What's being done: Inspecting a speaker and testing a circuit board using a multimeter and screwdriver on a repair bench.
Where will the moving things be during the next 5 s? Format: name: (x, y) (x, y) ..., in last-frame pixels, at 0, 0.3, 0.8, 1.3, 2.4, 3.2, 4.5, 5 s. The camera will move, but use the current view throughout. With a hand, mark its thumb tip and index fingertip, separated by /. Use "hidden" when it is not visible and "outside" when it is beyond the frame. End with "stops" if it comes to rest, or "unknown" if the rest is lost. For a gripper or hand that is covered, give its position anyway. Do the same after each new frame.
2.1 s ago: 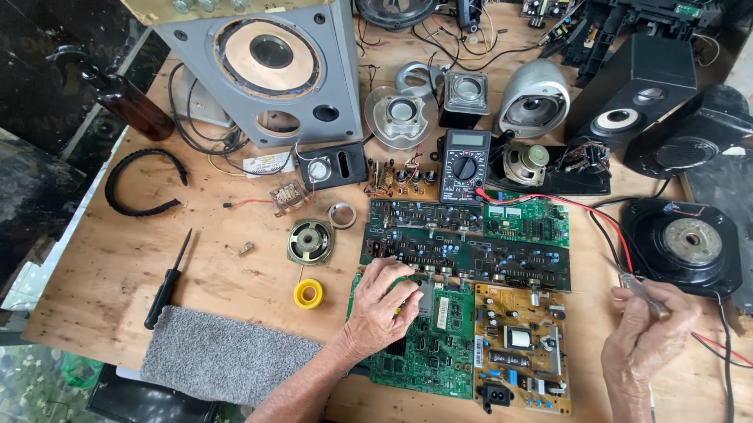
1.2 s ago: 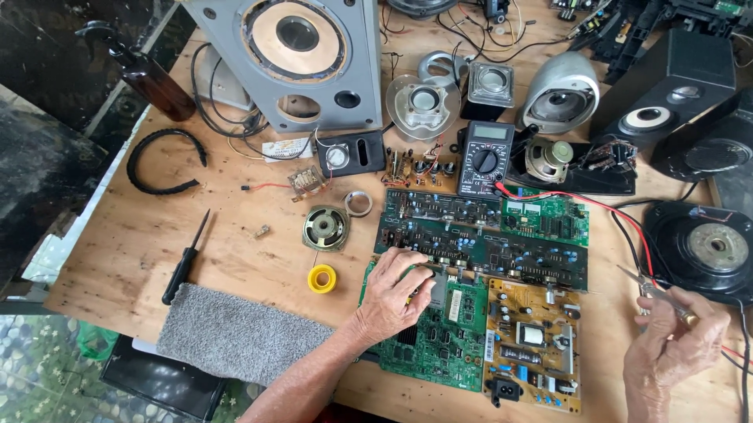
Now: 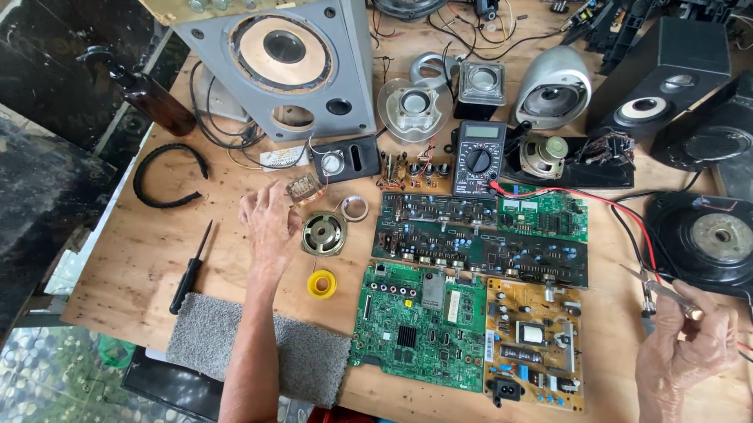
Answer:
left hand: (284, 224)/(286, 182) (287, 221)/(283, 173) (290, 217)/(291, 175) (292, 213)/(290, 173) (302, 218)/(278, 188) (352, 179)/(330, 157) (359, 165)/(350, 143) (358, 159)/(356, 140)

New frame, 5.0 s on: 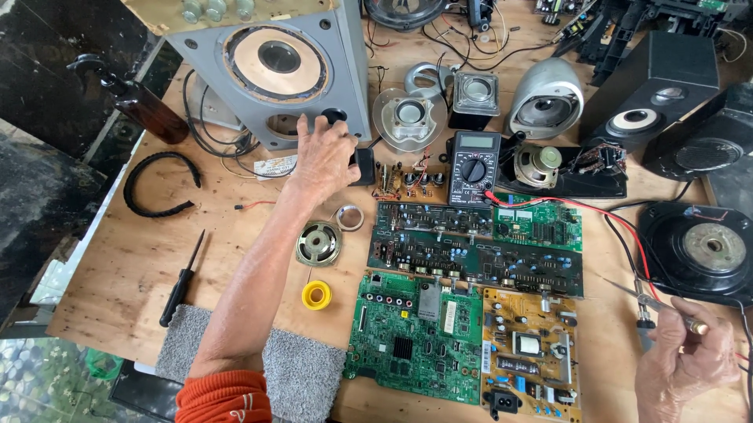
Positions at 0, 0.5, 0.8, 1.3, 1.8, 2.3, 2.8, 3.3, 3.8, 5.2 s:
clear-handled tester screwdriver: (658, 305) (658, 306) (659, 307) (660, 306) (658, 306) (653, 308) (652, 307) (652, 305) (659, 308) (742, 288)
left hand: (351, 169)/(349, 150) (350, 174)/(353, 144) (351, 177)/(353, 146) (348, 162)/(351, 141) (342, 181)/(346, 149) (346, 184)/(345, 150) (350, 183)/(343, 157) stops
right hand: (675, 308)/(679, 305) (675, 308)/(680, 307) (677, 308)/(679, 304) (678, 309)/(681, 304) (676, 308)/(678, 305) (669, 307)/(674, 306) (669, 309)/(676, 306) (670, 311)/(678, 307) (675, 311)/(681, 305) outside

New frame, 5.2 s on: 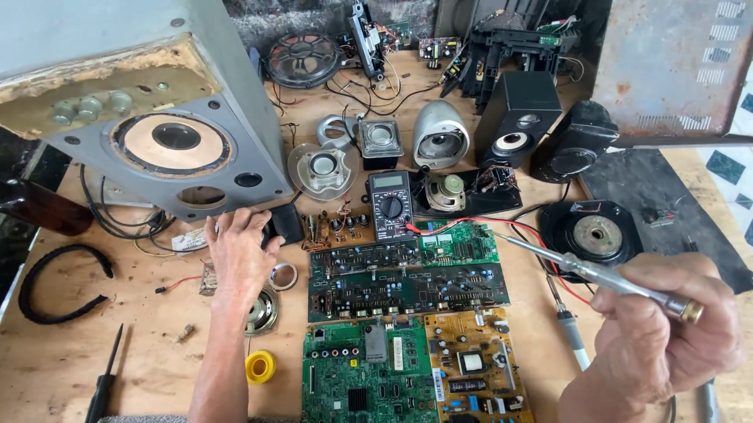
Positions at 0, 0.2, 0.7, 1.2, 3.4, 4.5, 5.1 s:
clear-handled tester screwdriver: (600, 275) (580, 273) (542, 266) (562, 270) (537, 302) stops
red multimeter probe: (698, 277) (698, 277) (698, 277) (698, 277) (698, 277) outside (667, 203)
black multimeter probe: (693, 246) (693, 246) (693, 246) (693, 246) (693, 246) (743, 238) (624, 170)
left hand: (280, 242)/(267, 216) (279, 242)/(267, 217) (277, 243)/(267, 216) (279, 239)/(270, 214) (275, 245)/(266, 215) (283, 254)/(266, 210) (312, 258)/(284, 222)
right hand: (641, 287)/(643, 274) (599, 280)/(597, 263) (603, 271)/(584, 253) (560, 273)/(558, 261) (694, 295)/(729, 279) outside/(749, 270) (641, 223)/(637, 200)

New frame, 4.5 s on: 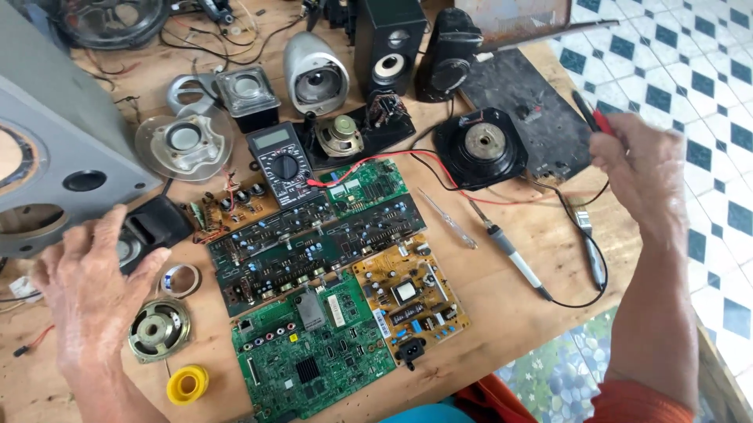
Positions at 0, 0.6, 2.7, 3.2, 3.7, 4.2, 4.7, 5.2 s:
red multimeter probe: (602, 122) (514, 82) hidden (329, 13) (281, 23) (299, 39) (301, 49) (292, 79)
black multimeter probe: (585, 110) (473, 58) hidden hidden hidden hidden hidden hidden
left hand: (163, 257)/(117, 212) (177, 251)/(124, 218) unknown
right hand: (599, 134)/(593, 138) (499, 112)/(492, 89) outside outside outside outside (39, 347)/(42, 357) (306, 45)/(293, 74)

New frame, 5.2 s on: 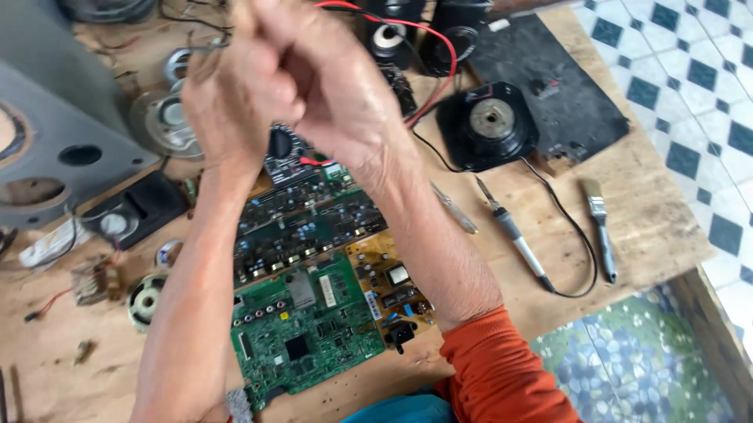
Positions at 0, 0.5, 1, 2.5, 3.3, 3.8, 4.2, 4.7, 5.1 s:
red multimeter probe: (282, 52) (270, 89) (295, 143) (169, 206) (165, 232) (154, 227) (167, 229) stops
black multimeter probe: hidden hidden (319, 139) (281, 130) (242, 179) (218, 181) (202, 196) stops
left hand: (250, 66)/(249, 53) (265, 99)/(266, 85) (288, 141)/(288, 127) (182, 198)/(185, 196) (175, 225)/(169, 218) (164, 226)/(158, 217) (175, 228)/(169, 219) stops
right hand: (261, 7)/(255, 43) (366, 222)/(373, 216) (307, 146)/(294, 123) (286, 127)/(280, 123) (251, 163)/(247, 161) (217, 180)/(209, 177) (214, 191)/(201, 188) (213, 191)/(201, 189) (209, 191)/(197, 193)

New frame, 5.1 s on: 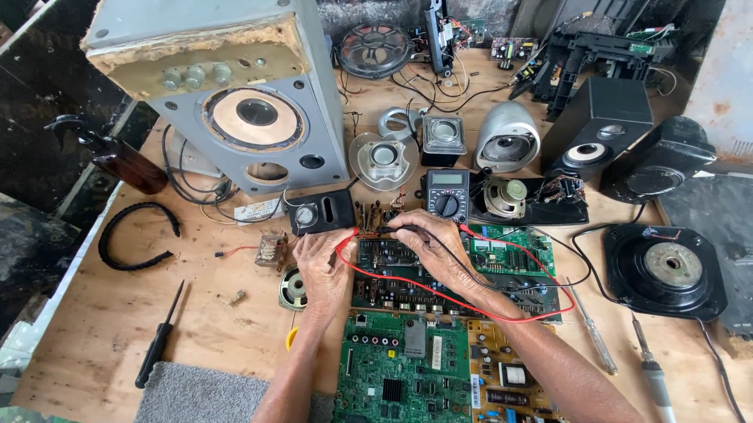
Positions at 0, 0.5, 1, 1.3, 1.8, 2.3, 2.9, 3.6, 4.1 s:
black multimeter probe: (389, 229) (387, 230) (390, 228) (390, 231) (393, 231) (398, 232) (394, 234) (380, 236) (408, 207)
right hand: (399, 229)/(390, 227) (399, 229)/(388, 228) (401, 229)/(391, 226) (400, 230)/(392, 227) (400, 230)/(392, 228) (403, 233)/(395, 228) (401, 233)/(391, 230) (390, 234)/(379, 229) (415, 208)/(407, 204)

